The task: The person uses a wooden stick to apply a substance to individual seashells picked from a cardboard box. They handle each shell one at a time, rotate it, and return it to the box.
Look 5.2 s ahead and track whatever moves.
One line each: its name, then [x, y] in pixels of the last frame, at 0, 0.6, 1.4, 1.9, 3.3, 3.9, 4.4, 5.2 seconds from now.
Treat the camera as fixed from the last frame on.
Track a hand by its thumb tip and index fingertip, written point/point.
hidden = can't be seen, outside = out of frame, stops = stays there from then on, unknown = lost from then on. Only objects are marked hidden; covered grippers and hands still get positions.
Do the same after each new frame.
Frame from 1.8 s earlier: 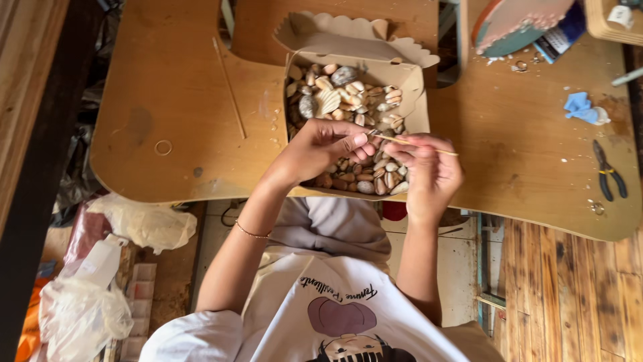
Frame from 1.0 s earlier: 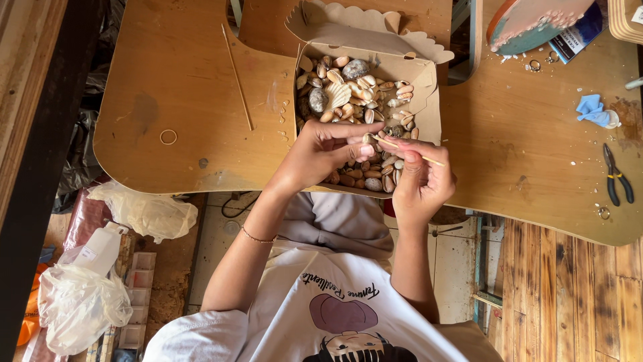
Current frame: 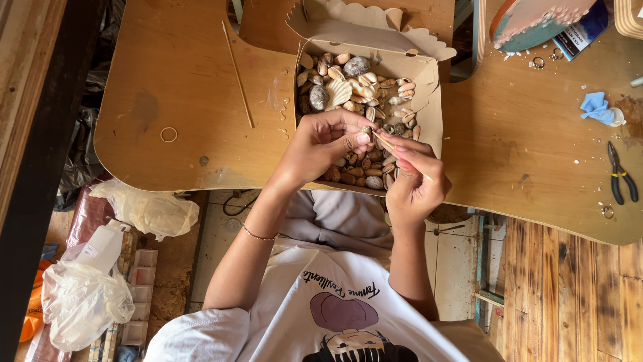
short wooden stick: [403, 156] [406, 154] [402, 161] [438, 150] [418, 149] [408, 160] [406, 149] [420, 153]
left hand: [370, 138]/[374, 125] [363, 129]/[368, 117] [366, 122]/[369, 114] [340, 133]/[343, 116] [383, 147]/[385, 121] [381, 153]/[376, 130] [384, 141]/[378, 117] [374, 135]/[373, 116]
right hand: [405, 158]/[397, 151] [412, 155]/[390, 147] [402, 157]/[383, 158] [446, 147]/[431, 148] [435, 151]/[417, 147] [415, 160]/[402, 158] [432, 158]/[414, 149] [425, 151]/[420, 149]

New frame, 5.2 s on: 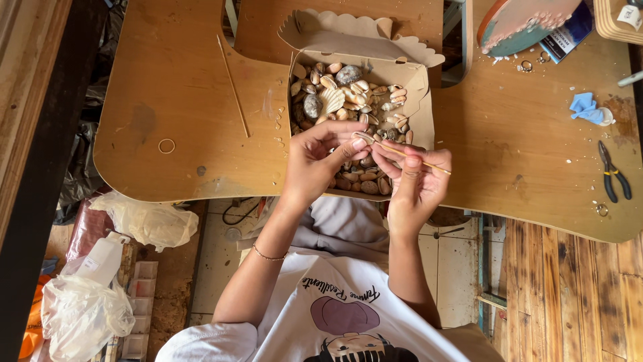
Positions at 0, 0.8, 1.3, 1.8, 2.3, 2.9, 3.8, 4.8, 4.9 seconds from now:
short wooden stick: [411, 158] [410, 151] [405, 162] [388, 162] [411, 153] [423, 156] [413, 152] [467, 148] [467, 149]
left hand: [366, 142]/[365, 123] [366, 142]/[369, 128] [371, 147]/[362, 128] [376, 149]/[366, 146] [377, 146]/[366, 136] [369, 153]/[371, 135] [371, 152]/[376, 138] [320, 137]/[333, 127] [316, 132]/[327, 124]
right hand: [416, 156]/[411, 153] [417, 149]/[408, 147] [402, 156]/[399, 151] [391, 159]/[383, 157] [413, 146]/[410, 142] [428, 154]/[421, 150] [421, 148]/[411, 149] [478, 148]/[466, 145] [474, 146]/[464, 144]

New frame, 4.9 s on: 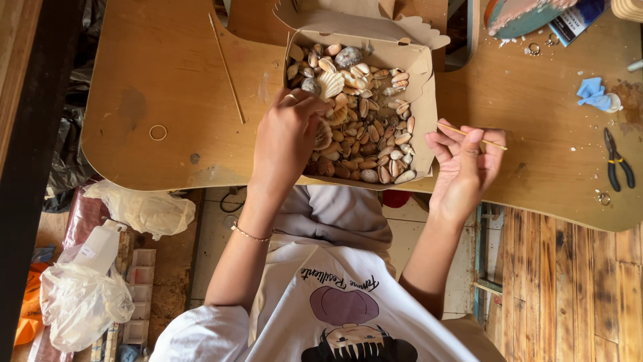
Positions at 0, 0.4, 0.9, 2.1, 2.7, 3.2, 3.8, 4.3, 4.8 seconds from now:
short wooden stick: [472, 136] [465, 135] [455, 136] [425, 149] [468, 137] [464, 136] [471, 136] [427, 143] [403, 154]
small white seashell: hidden hidden hidden [381, 131] [322, 104] hidden hidden hidden hidden
left hand: [314, 118]/[327, 110] [355, 154]/[357, 152] [376, 178]/[384, 177] [380, 136]/[384, 121] [326, 115]/[332, 94] [330, 135]/[337, 127] [383, 181]/[393, 173] [379, 138]/[380, 125] [375, 141]/[382, 125]
right hand: [480, 133]/[469, 131] [472, 132]/[460, 131] [464, 134]/[453, 134] [418, 139]/[410, 142] [475, 135]/[467, 132] [470, 133]/[462, 129] [477, 135]/[468, 131] [425, 139]/[418, 139] [389, 145]/[387, 148]

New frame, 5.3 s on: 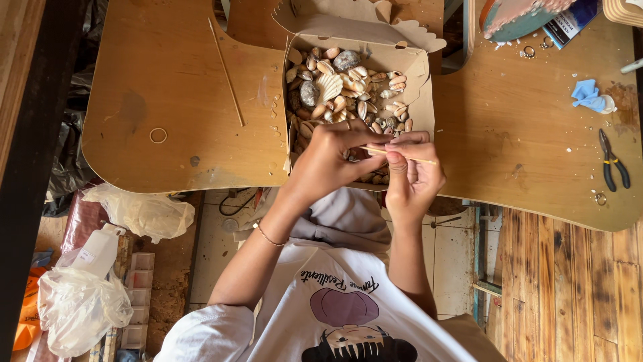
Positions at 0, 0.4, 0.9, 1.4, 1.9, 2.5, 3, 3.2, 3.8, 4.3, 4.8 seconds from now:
short wooden stick: [400, 155] [408, 157] [396, 161] [414, 152] [421, 148] [424, 147] [418, 142] [416, 147] [429, 155] [410, 152] [417, 152]
long cream olive shell: [374, 147] [369, 141] [365, 145] [369, 134] [364, 120] [372, 140] [374, 144] [366, 134] [351, 127] [361, 134] [354, 128]
left hand: [387, 155]/[394, 142] [380, 145]/[379, 131] [375, 148]/[378, 135] [377, 141]/[381, 121] [364, 125]/[387, 100] [368, 143]/[393, 129] [371, 144]/[394, 130] [376, 147]/[386, 117] [353, 139]/[355, 132] [366, 145]/[372, 127] [363, 135]/[366, 116]
right hand: [389, 147]/[388, 149] [400, 148]/[393, 152] [377, 149]/[375, 157] [417, 148]/[409, 147] [424, 146]/[415, 139] [426, 141]/[419, 141] [424, 141]/[412, 141] [416, 145]/[411, 142] [434, 157]/[430, 147] [409, 148]/[404, 147] [416, 144]/[411, 141]

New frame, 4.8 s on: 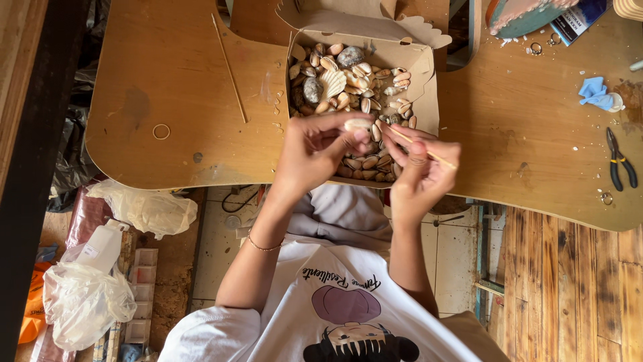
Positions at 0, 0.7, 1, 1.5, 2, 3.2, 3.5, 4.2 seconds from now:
short wooden stick: [422, 149] [416, 146] [409, 154] [417, 151] [399, 163] [463, 148] [484, 148] [435, 136]
long cream olive shell: [358, 125] [364, 130] [365, 132] [370, 131] [337, 90] hidden hidden hidden
left hand: [367, 132]/[370, 113] [371, 139]/[377, 123] [372, 140]/[379, 126] [378, 142]/[385, 121] [344, 92]/[355, 95] [327, 80]/[329, 51] [384, 149]/[395, 145] [387, 138]/[394, 113]
right hand: [421, 141]/[416, 138] [419, 144]/[412, 142] [401, 146]/[401, 146] [412, 143]/[408, 141] [398, 160]/[396, 160] [465, 147]/[464, 149] [491, 155]/[487, 141] [443, 136]/[429, 128]

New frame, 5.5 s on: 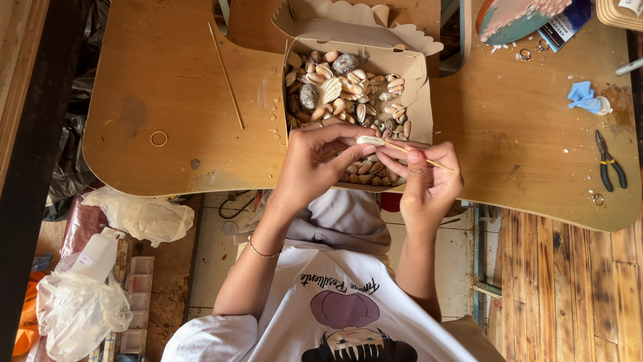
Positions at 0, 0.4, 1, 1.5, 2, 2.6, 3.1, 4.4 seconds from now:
short wooden stick: [420, 157] [422, 158] [398, 163] [414, 164] [413, 162] [415, 163] [397, 160] [454, 142]
long white olive shell: [371, 141] [375, 144] [370, 134] [374, 133] [370, 152] [366, 134] [362, 129] [337, 136]
left hand: [375, 149]/[372, 127] [380, 152]/[379, 134] [367, 144]/[369, 129] [377, 134]/[386, 120] [373, 147]/[385, 153] [365, 130]/[373, 115] [368, 133]/[370, 114] [341, 142]/[342, 130]
right hand: [412, 149]/[407, 154] [419, 150]/[410, 150] [391, 152]/[386, 155] [408, 158]/[402, 157] [409, 155]/[399, 161] [409, 157]/[402, 154] [388, 152]/[383, 154] [455, 132]/[441, 121]

